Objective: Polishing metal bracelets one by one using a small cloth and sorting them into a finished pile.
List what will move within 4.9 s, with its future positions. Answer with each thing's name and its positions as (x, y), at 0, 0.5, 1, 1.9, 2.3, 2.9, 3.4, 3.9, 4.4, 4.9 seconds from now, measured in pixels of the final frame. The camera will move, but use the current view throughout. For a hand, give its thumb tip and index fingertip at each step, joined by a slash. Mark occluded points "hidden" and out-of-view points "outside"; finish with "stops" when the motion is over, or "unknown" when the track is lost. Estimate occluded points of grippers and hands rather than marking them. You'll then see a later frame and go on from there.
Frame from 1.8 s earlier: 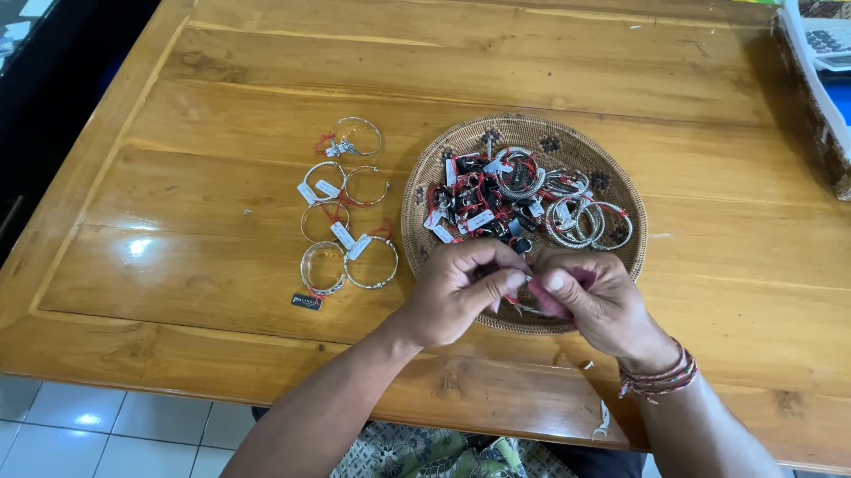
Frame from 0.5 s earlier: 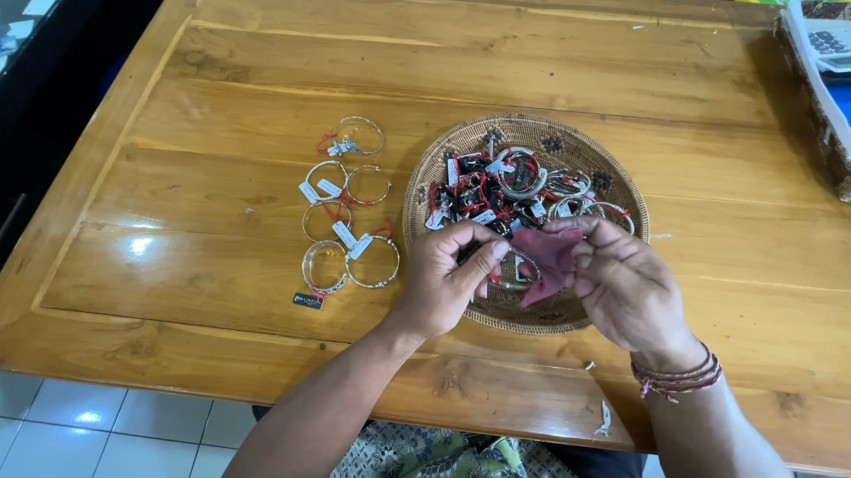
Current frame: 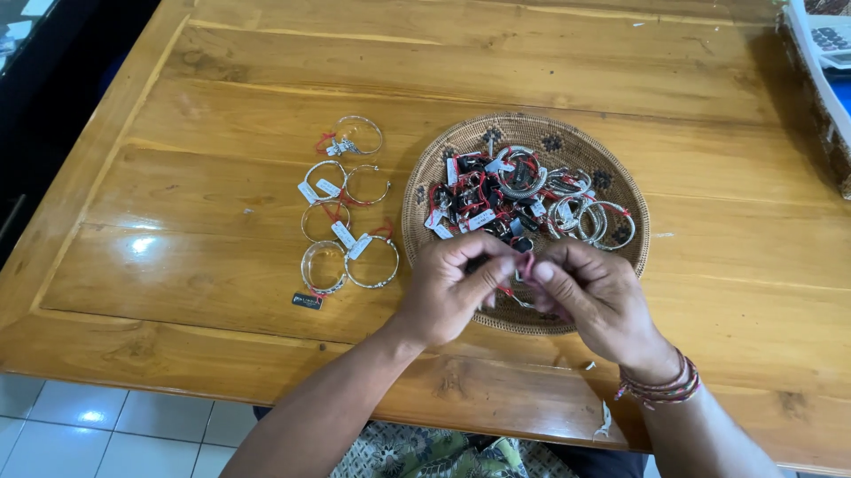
pink polishing cloth: (528, 267) (530, 290) (535, 288) (517, 252) (593, 246) (558, 271) (559, 276) (551, 284) (576, 315) (541, 302)
silver bracelet with red string and tags: (519, 285) (507, 279) (506, 277) (495, 259) (499, 257) (510, 271) (510, 272) (509, 271) (511, 283) (516, 285)
left hand: (514, 261)/(519, 266) (509, 260)/(512, 266) (505, 254)/(511, 263) (494, 236)/(489, 243) (491, 235)/(490, 249) (501, 254)/(506, 261) (497, 248)/(501, 258) (497, 244)/(499, 256) (499, 251)/(502, 263) (515, 268)/(515, 275)
right hand: (539, 261)/(530, 280) (532, 278)/(536, 315) (531, 279)/(533, 314) (533, 268)/(520, 261) (617, 247)/(607, 229) (581, 277)/(568, 289) (539, 291)/(536, 243) (554, 266)/(526, 260) (561, 310)/(561, 295) (536, 283)/(532, 318)

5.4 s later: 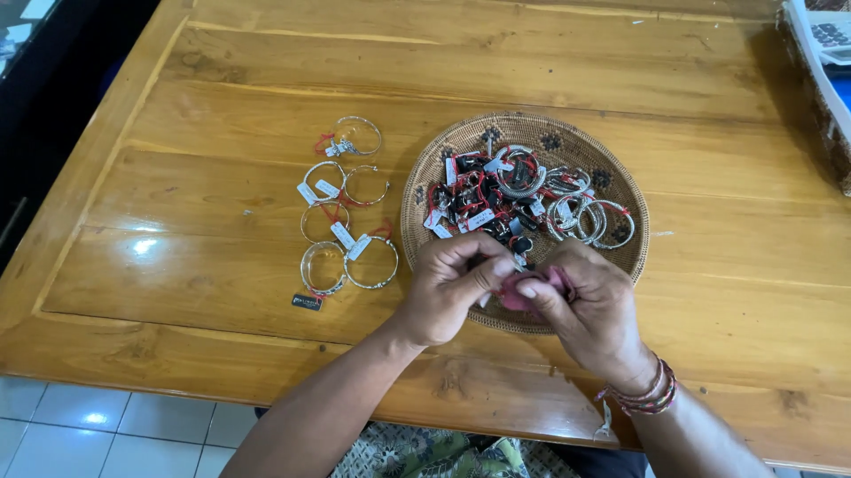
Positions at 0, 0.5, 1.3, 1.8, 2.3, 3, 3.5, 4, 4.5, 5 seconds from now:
pink polishing cloth: (521, 289) (540, 328) (534, 319) (538, 313) (526, 311) (532, 307) (546, 324) (529, 324) (536, 320) (540, 318)
silver bracelet with red string and tags: (512, 276) (516, 287) (516, 292) (518, 291) (519, 284) (523, 281) (525, 299) (516, 295) (514, 299) (518, 288)
left hand: (511, 262)/(516, 271) (509, 269)/(510, 276) (522, 299)/(526, 294) (518, 290)/(521, 287) (525, 284)/(527, 288) (529, 291)/(528, 295) (523, 294)/(525, 292) (517, 281)/(518, 275) (522, 281)/(522, 276) (526, 288)/(521, 288)
right hand: (528, 280)/(546, 298) (534, 300)/(546, 337) (532, 293)/(530, 332) (532, 301)/(535, 335) (528, 295)/(531, 333) (526, 280)/(535, 319) (538, 298)/(545, 338) (522, 306)/(516, 330) (529, 285)/(535, 319) (532, 275)/(546, 316)

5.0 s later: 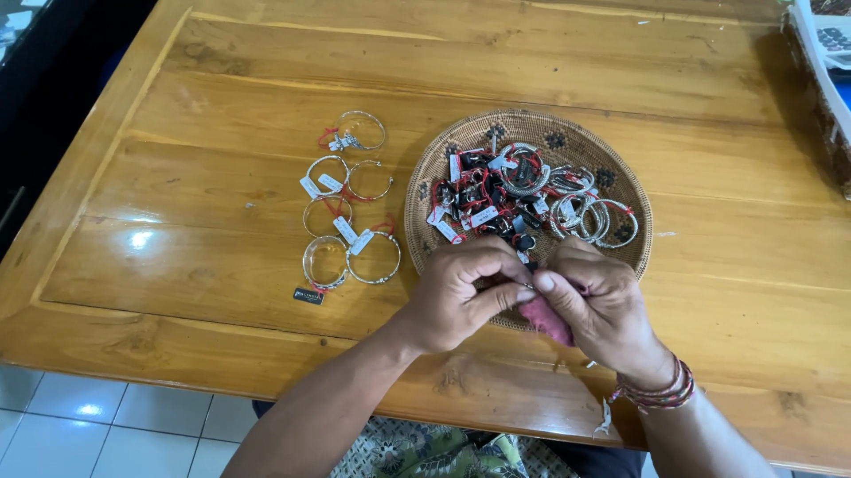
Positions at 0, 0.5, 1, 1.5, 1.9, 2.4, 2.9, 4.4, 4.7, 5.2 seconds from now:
pink polishing cloth: (547, 317) (543, 313) (535, 308) (567, 310) (542, 286) (528, 291) (540, 283) (540, 289) (543, 278) (543, 288)
silver bracelet with red string and tags: (525, 287) (524, 288) (524, 295) (537, 287) (541, 255) (539, 251) (554, 251) (547, 257) (544, 256) (540, 254)
left hand: (534, 286)/(529, 286) (535, 286)/(533, 285) (530, 287)/(534, 275) (518, 274)/(524, 266) (525, 271)/(527, 267) (533, 270)/(529, 263) (535, 291)/(532, 290) (535, 291)/(512, 254) stops
right hand: (540, 274)/(553, 315) (539, 276)/(542, 313) (533, 286)/(532, 323) (571, 271)/(561, 304) (555, 258)/(531, 276) (531, 272)/(520, 268) (537, 264)/(534, 276) (519, 292)/(535, 286) (536, 263)/(538, 279) (534, 293)/(545, 276)

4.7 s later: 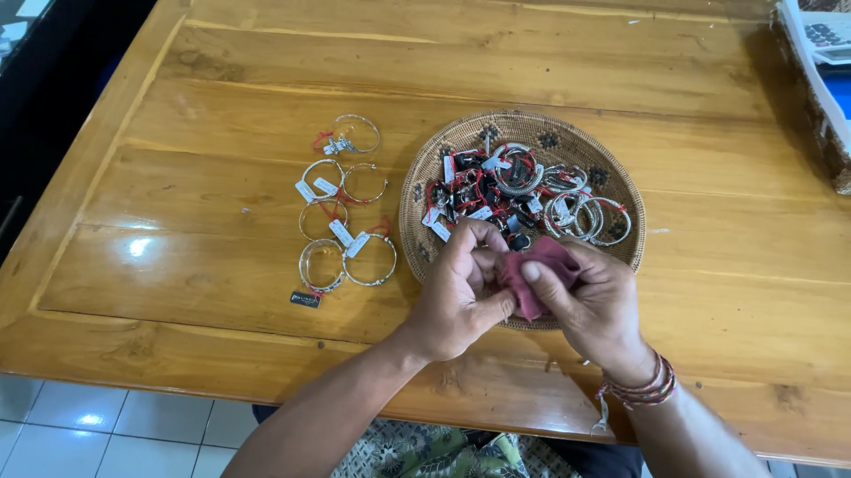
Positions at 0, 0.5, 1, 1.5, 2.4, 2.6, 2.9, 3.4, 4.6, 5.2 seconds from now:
pink polishing cloth: (535, 276) (535, 286) (538, 290) (559, 271) (552, 266) (552, 279) (555, 294) (549, 295) (552, 292) (569, 267)
silver bracelet with red string and tags: (535, 255) (531, 253) (529, 260) (527, 265) (524, 273) (524, 283) (521, 284) (516, 290) (522, 283) (531, 277)
left hand: (530, 293)/(507, 253) (529, 292)/(505, 250) (526, 295)/(510, 248) (534, 306)/(529, 273) (521, 281)/(529, 288) (514, 275)/(517, 291) (503, 269)/(514, 286) (504, 271)/(514, 286) (520, 308)/(524, 269) (514, 276)/(520, 280)
right hand: (528, 261)/(530, 277) (526, 292)/(537, 274) (530, 271)/(536, 280) (556, 252)/(549, 293) (548, 268)/(526, 270) (545, 284)/(533, 294) (556, 290)/(541, 314) (539, 284)/(536, 316) (541, 272)/(535, 302) (566, 258)/(545, 275)

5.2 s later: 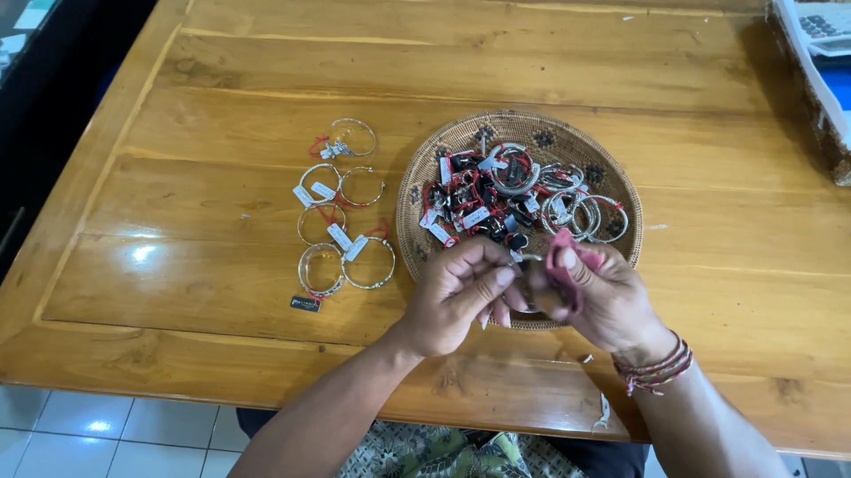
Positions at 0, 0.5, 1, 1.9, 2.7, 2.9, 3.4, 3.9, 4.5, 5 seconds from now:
pink polishing cloth: (565, 266) (562, 270) (564, 272) (563, 278) (582, 262) (540, 265) (544, 261) (559, 252) (557, 251) (558, 265)
silver bracelet with red string and tags: (528, 276) (522, 269) (548, 246) (538, 244) (498, 217) (508, 219) (518, 226) (531, 239) (539, 242) (543, 244)
left hand: (510, 276)/(517, 279) (494, 257)/(505, 262) (512, 213)/(519, 220) (521, 244)/(533, 248) (475, 202)/(488, 204) (482, 210)/(495, 213) (496, 217)/(508, 221) (514, 231)/(525, 238) (527, 253)/(532, 256) (527, 250)/(533, 257)
right hand: (562, 256)/(541, 274) (553, 270)/(538, 269) (551, 263)/(539, 248) (569, 240)/(542, 265) (598, 245)/(584, 227) (544, 247)/(531, 248) (544, 254)/(540, 256) (561, 232)/(552, 270) (557, 232)/(545, 270) (538, 239)/(536, 273)

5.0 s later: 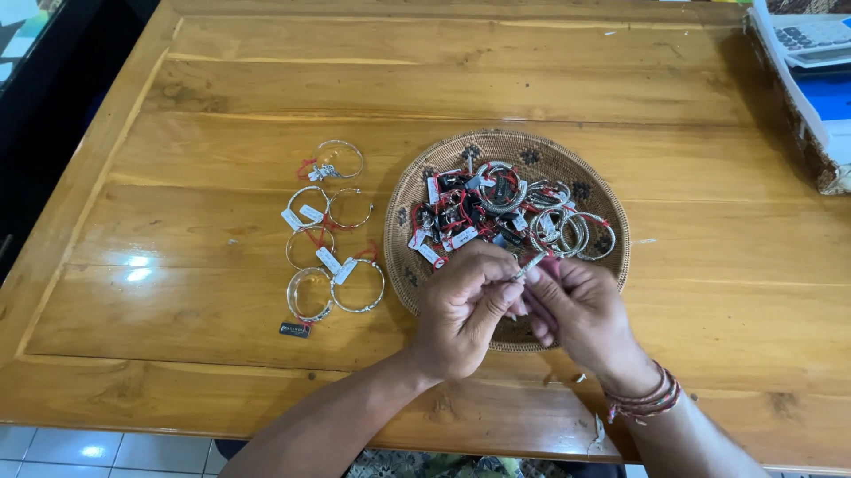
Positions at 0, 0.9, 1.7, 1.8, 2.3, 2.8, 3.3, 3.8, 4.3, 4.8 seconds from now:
silver bracelet with red string and tags: (528, 270) (532, 260) (556, 291) (554, 291) (544, 281) (526, 274) (516, 262) (510, 271) (519, 290) (515, 289)
left hand: (511, 279)/(516, 286) (509, 278)/(516, 293) (533, 309)/(541, 309) (532, 308)/(540, 308) (525, 298)/(532, 297) (513, 292)/(521, 300) (502, 276)/(507, 286) (497, 264)/(506, 277) (516, 279)/(523, 295) (506, 269)/(516, 285)
right hand: (523, 263)/(523, 297) (547, 262)/(531, 274) (545, 255)/(536, 299) (546, 254)/(534, 287) (524, 274)/(516, 287) (532, 274)/(553, 303) (527, 265)/(532, 310) (526, 269)/(531, 249) (524, 276)/(530, 256) (521, 277)/(525, 279)

